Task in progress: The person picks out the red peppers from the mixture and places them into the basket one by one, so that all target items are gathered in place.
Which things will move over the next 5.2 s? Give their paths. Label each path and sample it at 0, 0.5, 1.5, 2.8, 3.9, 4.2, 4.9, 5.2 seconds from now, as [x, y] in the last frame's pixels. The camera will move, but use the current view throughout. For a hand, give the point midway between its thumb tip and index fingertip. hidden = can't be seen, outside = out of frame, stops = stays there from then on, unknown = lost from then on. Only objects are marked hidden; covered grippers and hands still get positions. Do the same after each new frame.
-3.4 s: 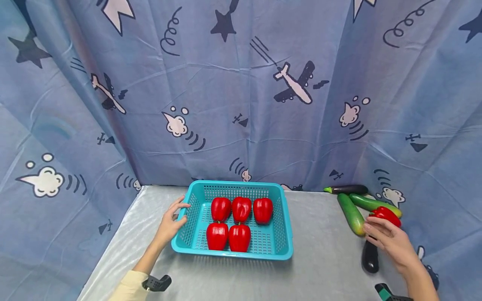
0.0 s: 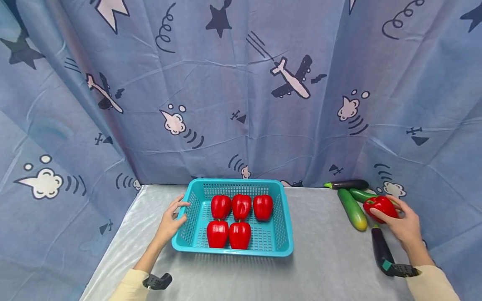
red bell pepper: [380, 210] [370, 209] [338, 210] [301, 204] [272, 210] [269, 216] [265, 225] [265, 227]
right hand: [387, 200] [379, 199] [347, 203] [311, 199] [281, 205] [277, 211] [273, 220] [272, 222]

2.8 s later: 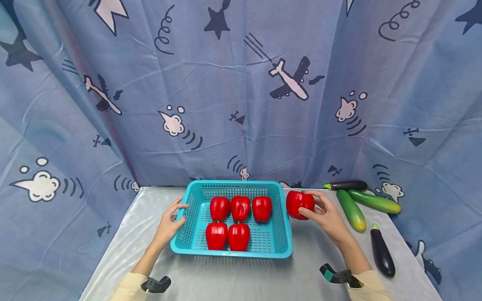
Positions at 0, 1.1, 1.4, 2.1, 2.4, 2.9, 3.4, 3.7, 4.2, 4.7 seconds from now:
red bell pepper: [300, 205] [271, 211] [268, 217] [264, 226] [264, 228] [264, 235] [263, 235] stops
right hand: [311, 200] [280, 206] [276, 212] [272, 221] [271, 223] [269, 230] [267, 233] [267, 235] [267, 234] [272, 229]

